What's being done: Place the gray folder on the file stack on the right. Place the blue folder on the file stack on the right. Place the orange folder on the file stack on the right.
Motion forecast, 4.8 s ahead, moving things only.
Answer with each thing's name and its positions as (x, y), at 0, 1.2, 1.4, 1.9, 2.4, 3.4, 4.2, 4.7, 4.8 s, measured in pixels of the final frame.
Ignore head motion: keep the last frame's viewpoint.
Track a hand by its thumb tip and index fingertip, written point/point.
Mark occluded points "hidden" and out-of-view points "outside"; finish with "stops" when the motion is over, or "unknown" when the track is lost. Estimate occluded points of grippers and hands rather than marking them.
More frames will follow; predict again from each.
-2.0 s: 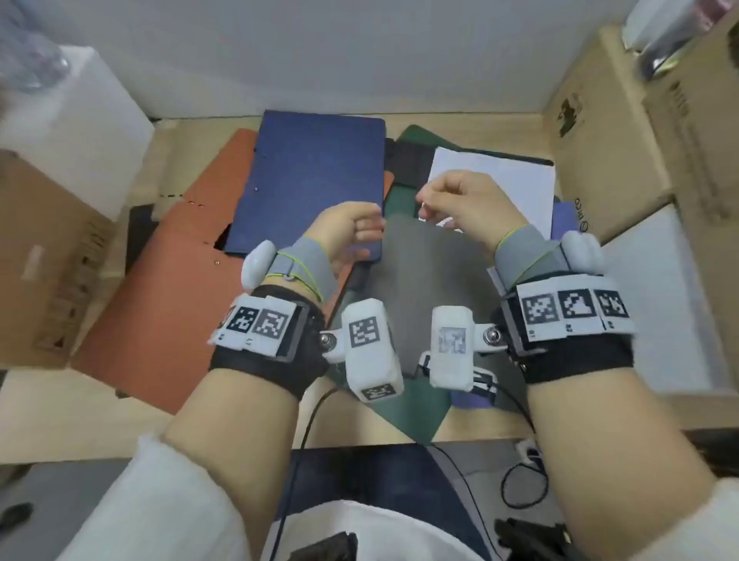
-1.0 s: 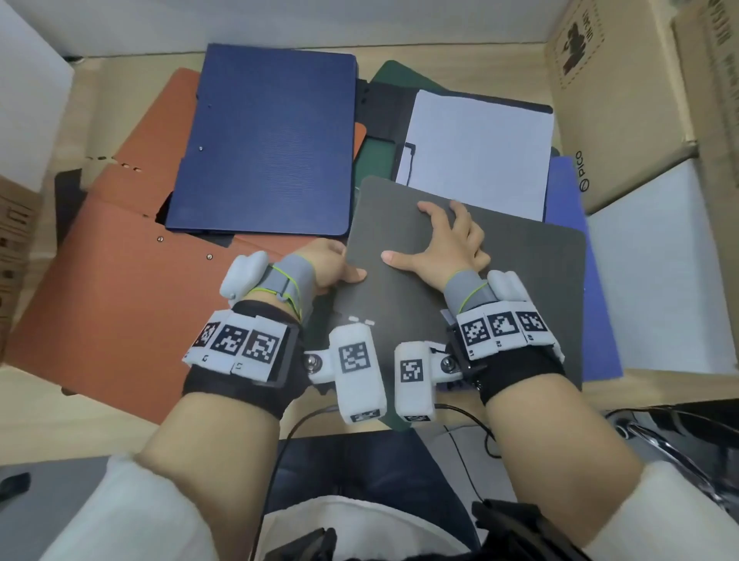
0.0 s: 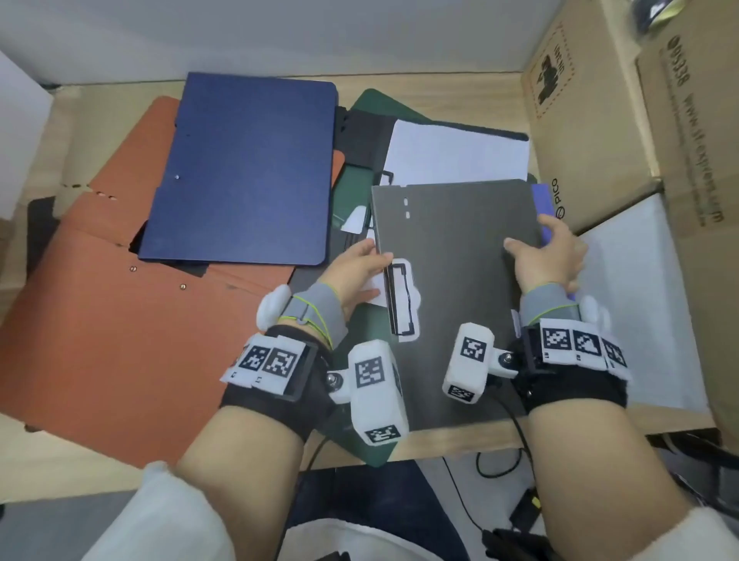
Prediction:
gray folder: (460, 289) (373, 207) (373, 207) (373, 207) (373, 207) hidden hidden hidden hidden
navy blue folder: (246, 169) (242, 136) (240, 119) (203, 22) (307, 123) (478, 282) (493, 255) stops
orange folder: (144, 312) (144, 312) (144, 312) (144, 312) (144, 312) (144, 312) (146, 275) (128, 277) (129, 276)
left hand: (392, 256)/(380, 241) (136, 160)/(131, 131) (143, 160)/(139, 108) outside (162, 66)/(182, 132) (376, 281)/(378, 264) (207, 296)/(186, 260) (197, 305)/(197, 272) (197, 307)/(197, 273)
right hand: (509, 238)/(539, 215) (325, 161)/(324, 143) (308, 133)/(319, 100) outside outside (416, 235)/(452, 203) (263, 224)/(313, 201) (269, 195)/(314, 179) (279, 214)/(325, 201)

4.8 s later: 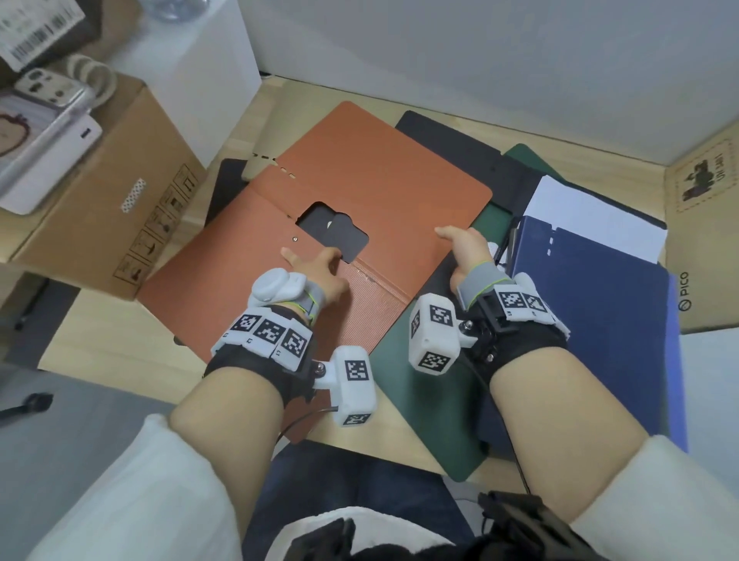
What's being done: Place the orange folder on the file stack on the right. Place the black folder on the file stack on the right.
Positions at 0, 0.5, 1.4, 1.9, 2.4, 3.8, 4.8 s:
orange folder: (318, 243) (318, 254) (326, 120) (291, 152) (276, 155) (675, 346) (667, 294)
light green folder with black lining: (514, 187) (514, 187) (514, 187) (514, 187) (514, 187) (469, 216) (465, 179)
left hand: (337, 284)/(339, 255) (340, 286)/(337, 256) (369, 116)/(250, 109) (349, 161)/(224, 94) (305, 190)/(240, 81) (476, 302)/(477, 277) (453, 258)/(451, 229)
right hand: (433, 228)/(465, 228) (452, 222)/(465, 213) (477, 149)/(465, 140) (434, 190)/(435, 190) (403, 223)/(423, 233) (545, 287)/(581, 269) (434, 277)/(474, 230)

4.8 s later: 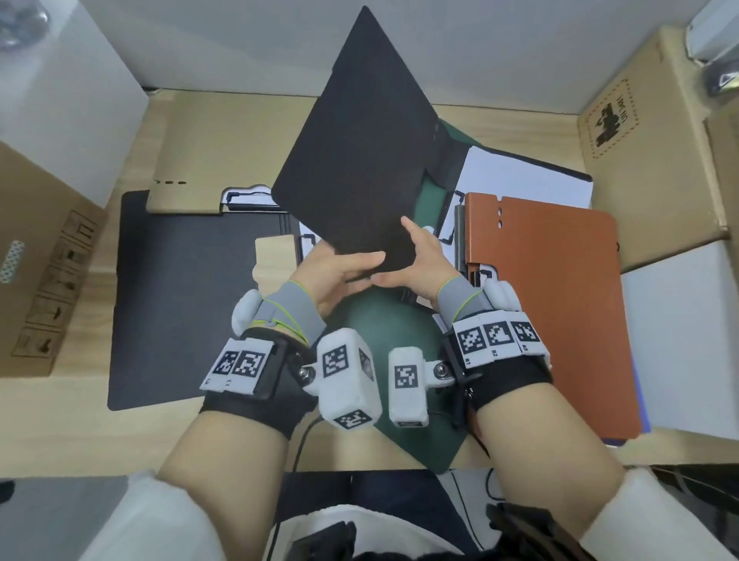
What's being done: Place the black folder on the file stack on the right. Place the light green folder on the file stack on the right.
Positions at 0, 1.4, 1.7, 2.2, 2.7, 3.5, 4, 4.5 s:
light green folder with black lining: (387, 168) (383, 207) (387, 211) (327, 205) (405, 199) (553, 305) (559, 289) (559, 289)
dark green folder: (387, 318) (387, 318) (387, 318) (387, 318) (387, 318) (387, 318) (392, 265) (398, 261)
left hand: (383, 257)/(377, 226) (329, 230)/(304, 216) (323, 235)/(298, 238) (270, 224)/(252, 229) (324, 229)/(312, 200) (479, 322)/(457, 301) (338, 260)/(325, 238) (349, 235)/(344, 227)
right hand: (372, 277)/(404, 219) (462, 193)/(430, 211) (437, 233)/(440, 247) (426, 243)/(434, 254) (490, 224)/(491, 206) (539, 291)/(568, 286) (409, 291)/(452, 220) (437, 294)/(458, 226)

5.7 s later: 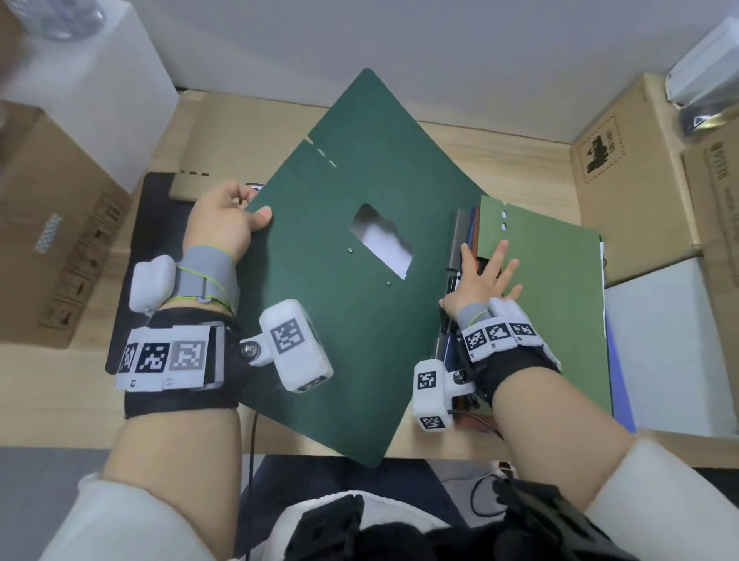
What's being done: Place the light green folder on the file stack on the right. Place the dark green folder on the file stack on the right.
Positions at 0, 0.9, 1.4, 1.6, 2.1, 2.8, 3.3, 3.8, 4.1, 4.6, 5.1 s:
dark green folder: (352, 260) (295, 168) (302, 113) (398, 161) (528, 291) (539, 302) (490, 235) stops
khaki folder: (242, 139) (242, 139) (242, 139) (242, 139) (242, 139) (242, 139) (242, 139) (291, 154) (294, 159) (302, 161) (303, 163)
black folder: (156, 237) (156, 237) (156, 237) (156, 237) (156, 237) (156, 237) (270, 268) (247, 281) (240, 272) (243, 259) (225, 260)
left hand: (273, 215)/(265, 209) (320, 146)/(233, 162) (314, 143)/(339, 156) (375, 181)/(375, 177) (482, 282)/(481, 280) (429, 279)/(412, 257) (206, 310)/(146, 313) (187, 333)/(120, 332) (189, 321)/(114, 312) (192, 316)/(122, 303) (191, 319)/(119, 303)
right hand: (456, 301)/(464, 246) (364, 148)/(383, 141) (335, 193)/(325, 170) (402, 185)/(407, 154) (491, 289)/(518, 265) (472, 272)/(496, 245) (312, 292)/(320, 262) (309, 229)/(324, 194) (304, 229)/(324, 207) (311, 215)/(323, 195) (283, 217)/(295, 195)

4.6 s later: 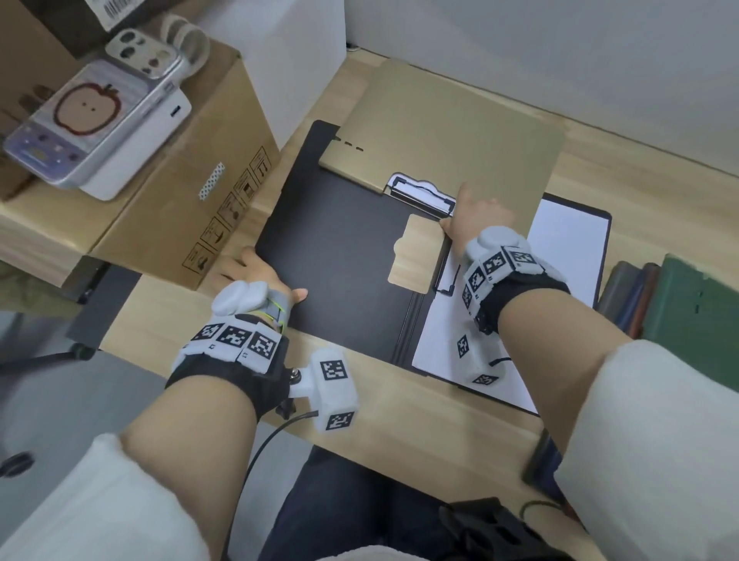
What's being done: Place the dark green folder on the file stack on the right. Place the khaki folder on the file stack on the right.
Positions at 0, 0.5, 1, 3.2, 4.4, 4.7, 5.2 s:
khaki folder: (448, 148) (446, 150) (420, 142) (486, 168) (465, 269) (462, 281) (566, 246)
black folder: (410, 275) (390, 270) (384, 271) (391, 187) (691, 377) (717, 436) hidden
left hand: (307, 291)/(249, 259) (305, 293)/(246, 258) (307, 287)/(245, 254) (365, 115)/(365, 105) (427, 242)/(398, 243) (427, 250)/(401, 252) (540, 197)/(495, 215)
right hand: (452, 216)/(470, 196) (419, 211)/(438, 188) (385, 203)/(406, 187) (570, 201)/(551, 212) (530, 306)/(536, 314) (523, 315)/(529, 320) (676, 263)/(677, 284)

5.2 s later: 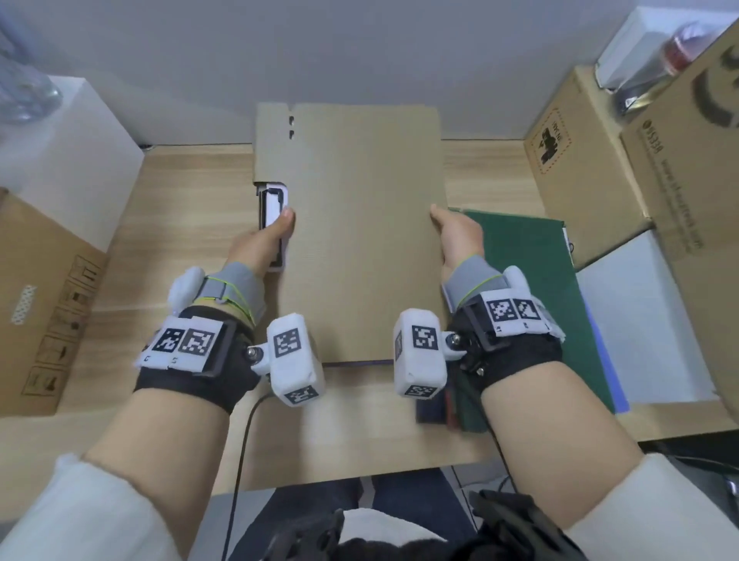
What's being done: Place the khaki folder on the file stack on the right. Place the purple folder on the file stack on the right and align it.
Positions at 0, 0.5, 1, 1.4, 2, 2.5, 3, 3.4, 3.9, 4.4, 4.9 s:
dark green folder: (537, 272) (537, 272) (397, 229) (305, 226) (281, 228) (281, 228) (281, 228) (281, 228) (281, 228) (272, 234) (271, 233)
khaki folder: (354, 231) (502, 309) (463, 309) (395, 295) (400, 295) (396, 292) (370, 285) (362, 282) (279, 215) hidden hidden
black folder: (358, 363) (481, 428) (397, 230) (319, 226) hidden hidden hidden hidden hidden hidden hidden
purple folder: (606, 359) (606, 359) (606, 359) (606, 359) (484, 268) (496, 254) (489, 214) (388, 172) (352, 265) (360, 276) (372, 273)
left hand: (300, 206)/(295, 230) (477, 295)/(438, 300) (439, 300)/(391, 298) (371, 283)/(347, 288) (379, 279)/(330, 283) (360, 285)/(331, 287) (344, 276)/(295, 284) (338, 265)/(281, 269) (338, 251)/(339, 246) (318, 257)/(300, 269) (319, 264)/(328, 270)
right hand: (420, 212)/(423, 225) (564, 301)/(573, 306) (515, 306)/(533, 308) (451, 288)/(464, 282) (491, 289)/(495, 295) (505, 257)/(520, 272) (529, 188)/(541, 191) (430, 219)/(431, 197) (341, 266)/(339, 258) (413, 249)/(432, 254) (413, 229)/(415, 248)

